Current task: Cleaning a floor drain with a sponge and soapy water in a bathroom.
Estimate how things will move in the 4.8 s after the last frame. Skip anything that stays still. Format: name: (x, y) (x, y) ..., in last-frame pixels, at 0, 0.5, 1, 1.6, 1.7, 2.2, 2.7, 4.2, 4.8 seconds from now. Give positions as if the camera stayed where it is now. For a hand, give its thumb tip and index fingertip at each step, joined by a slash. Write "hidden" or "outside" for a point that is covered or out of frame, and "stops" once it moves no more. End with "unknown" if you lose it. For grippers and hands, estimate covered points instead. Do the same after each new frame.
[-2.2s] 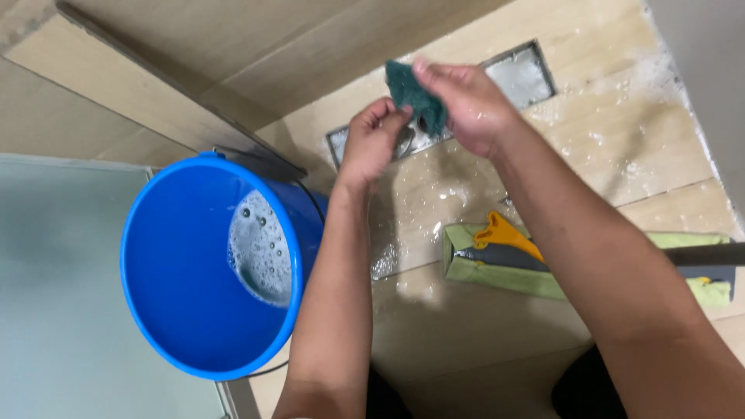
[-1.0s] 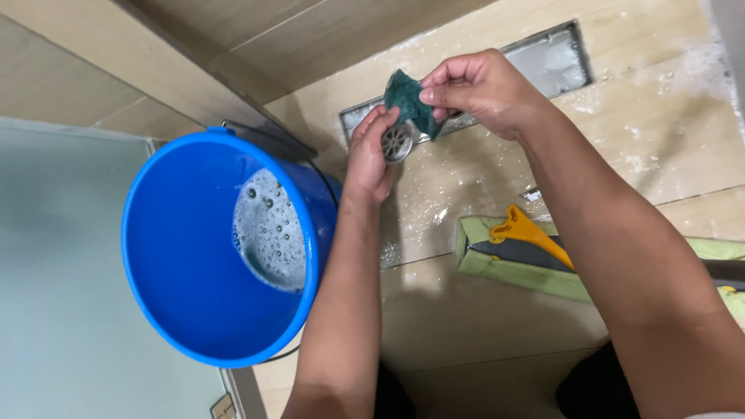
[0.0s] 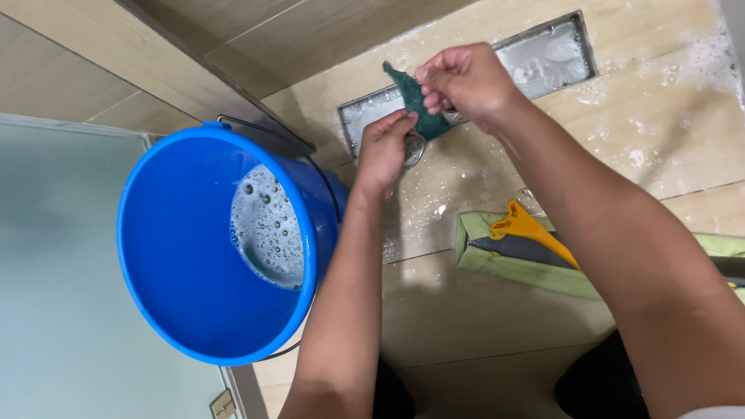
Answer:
green scouring pad: (417, 102) (397, 112) (400, 118) (424, 125) (426, 124) (428, 125) (434, 126) (366, 147) (364, 161)
round metal drain strainer: (411, 148) (387, 158) (387, 164) (404, 165) (405, 163) (406, 156) (411, 156) hidden hidden
left hand: (418, 115)/(428, 113) (383, 132)/(391, 136) (383, 137)/(392, 138) (398, 138)/(415, 133) (406, 135)/(420, 129) (414, 120)/(424, 117) (419, 121)/(428, 119) (351, 148)/(357, 144) (352, 160)/(363, 166)
right hand: (427, 70)/(422, 76) (503, 60)/(503, 61) (436, 98)/(433, 95) (448, 94)/(437, 73) (434, 112)/(425, 95) (420, 101)/(422, 87) (435, 83)/(433, 84) (446, 106)/(439, 99) (453, 111)/(442, 102)

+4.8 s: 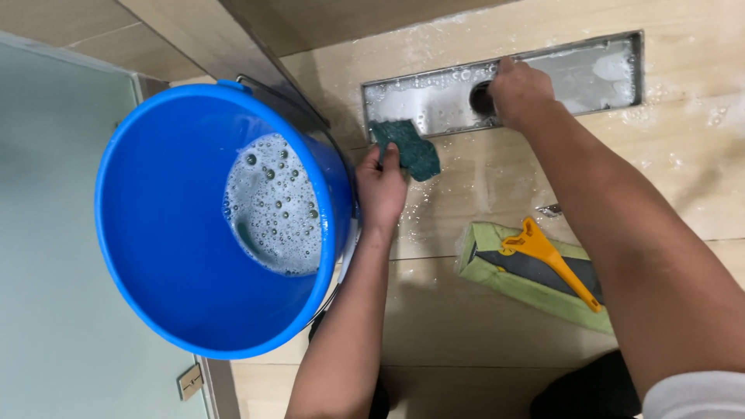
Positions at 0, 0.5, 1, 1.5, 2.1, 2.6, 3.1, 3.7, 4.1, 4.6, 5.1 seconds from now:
green scouring pad: (405, 148) (403, 152) (406, 150) (405, 151) (418, 127) (474, 100) (447, 107) (511, 100) (492, 86) (472, 94) (482, 71)
round metal drain strainer: hidden hidden hidden hidden hidden (443, 120) (431, 98) (454, 88) (454, 82) (448, 101) (444, 84)
left hand: (392, 145)/(402, 153) (391, 149)/(403, 149) (392, 146)/(404, 152) (389, 146)/(402, 148) (403, 126)/(413, 126) (410, 84)/(448, 91) (398, 55)/(428, 78) (396, 48)/(457, 62) (399, 41)/(451, 61) (419, 33)/(450, 72) (401, 27)/(433, 64)
right hand: (503, 110)/(493, 98) (499, 85)/(488, 87) (499, 72)/(493, 77) (528, 76)/(520, 72) (553, 64)/(553, 60) (494, 101)/(488, 78) (464, 127)/(452, 107) (480, 119)/(499, 72) (471, 103)/(469, 71) (472, 93)/(478, 75) (466, 76)/(487, 63)

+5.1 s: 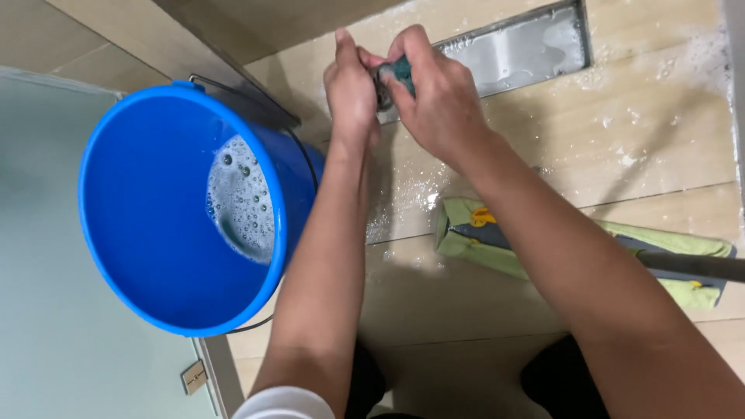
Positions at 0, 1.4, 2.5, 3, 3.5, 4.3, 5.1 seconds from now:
green scouring pad: (399, 74) (436, 78) (400, 107) (404, 84) (395, 113) (407, 84) (388, 102)
round metal drain strainer: (382, 90) (389, 93) (377, 92) (378, 95) (390, 114) (387, 91) (370, 107)
left hand: (334, 45)/(369, 73) (362, 75)/(389, 76) (361, 62)/(382, 76) (369, 61)/(394, 75) (389, 71)/(407, 83) (367, 66)/(392, 76) (363, 75)/(383, 85)
right hand: (387, 81)/(401, 67) (418, 80)/(429, 57) (393, 106)/(401, 93) (400, 92)/(405, 70) (400, 108)/(387, 93) (394, 81)/(401, 76) (392, 107)/(393, 101)

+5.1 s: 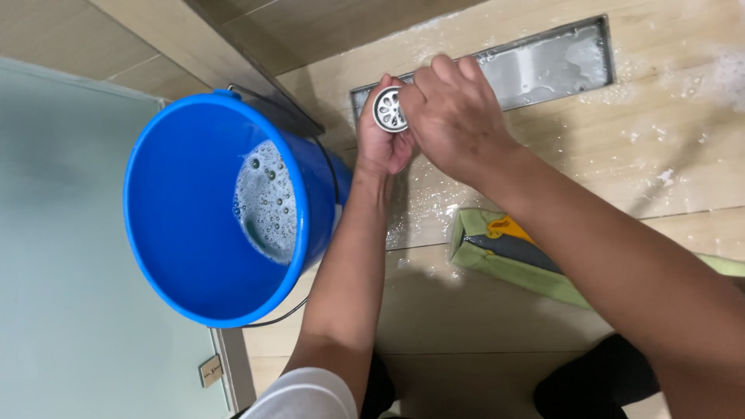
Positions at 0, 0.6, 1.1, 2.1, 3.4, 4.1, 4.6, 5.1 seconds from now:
green scouring pad: (411, 105) (396, 118) (396, 104) (432, 79) (468, 65) (434, 53) (443, 54) (442, 64)
round metal drain strainer: (391, 109) (390, 120) (387, 93) (410, 102) (379, 63) (400, 69) (397, 64) (400, 73)
left hand: (386, 77)/(406, 87) (397, 85)/(414, 94) (380, 67)/(400, 79) (382, 68)/(407, 83) (331, 49)/(394, 50) (349, 31)/(412, 56) (350, 31)/(415, 43) (354, 34)/(414, 46)
right hand: (414, 110)/(416, 105) (401, 124)/(394, 111) (392, 97)/(398, 78) (425, 83)/(427, 68) (442, 71)/(449, 59) (417, 53)/(420, 38) (419, 65)/(422, 47) (417, 72)/(421, 56)

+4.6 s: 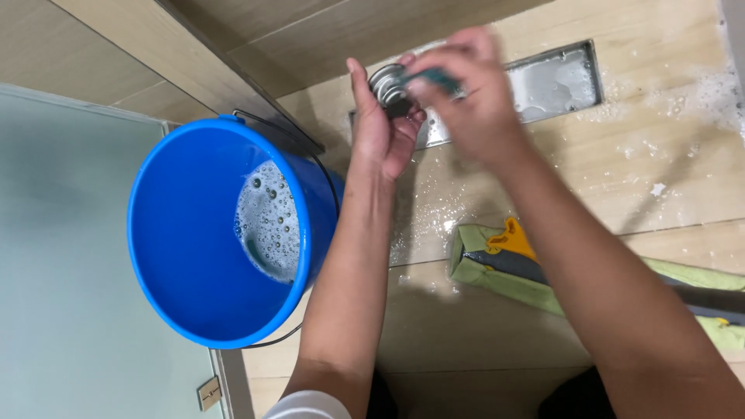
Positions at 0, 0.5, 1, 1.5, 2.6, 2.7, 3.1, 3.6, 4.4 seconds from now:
green scouring pad: (434, 80) (434, 89) (437, 86) (441, 89) (444, 90) (420, 113) (441, 96) (429, 90) (354, 137)
round metal drain strainer: (392, 90) (395, 97) (401, 86) (401, 92) (396, 100) (391, 91) (394, 97) (398, 104) (315, 132)
left hand: (347, 61)/(408, 70) (351, 64)/(407, 73) (371, 60)/(406, 73) (367, 62)/(407, 71) (388, 75)/(404, 80) (384, 81)/(398, 81) (383, 76)/(399, 80) (381, 79)/(401, 80) (269, 100)/(289, 139)
right hand: (413, 91)/(415, 75) (411, 97)/(414, 82) (408, 95)/(413, 81) (414, 91)/(419, 79) (417, 93)/(418, 84) (409, 109)/(411, 100) (410, 102)/(414, 93) (406, 103)/(410, 93) (326, 160)/(340, 146)

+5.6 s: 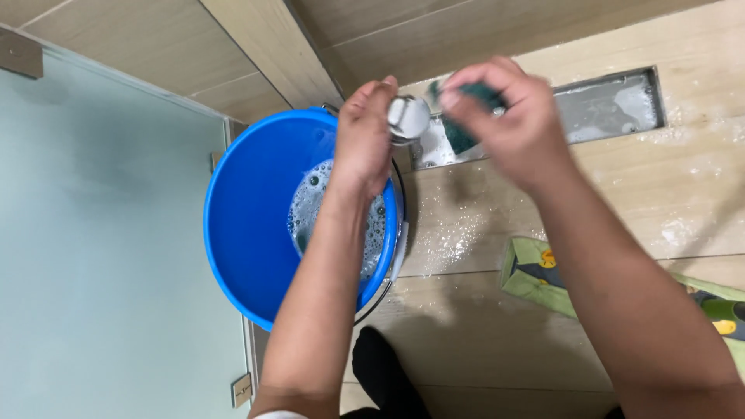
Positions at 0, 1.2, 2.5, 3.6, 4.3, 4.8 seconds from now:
green scouring pad: (466, 113) (562, 109) (589, 77) (620, 55) (739, 121) (686, 126)
round metal drain strainer: (407, 119) (347, 126) hidden (481, 104) hidden hidden
left hand: (384, 79)/(393, 94) (354, 93)/(361, 83) (506, 67)/(508, 68) (495, 64)/(494, 55) (496, 101)/(489, 93) (492, 115)/(508, 105)
right hand: (445, 102)/(449, 95) (557, 115)/(563, 86) (605, 86)/(597, 61) (658, 71)/(644, 46) outside (697, 142)/(705, 115)

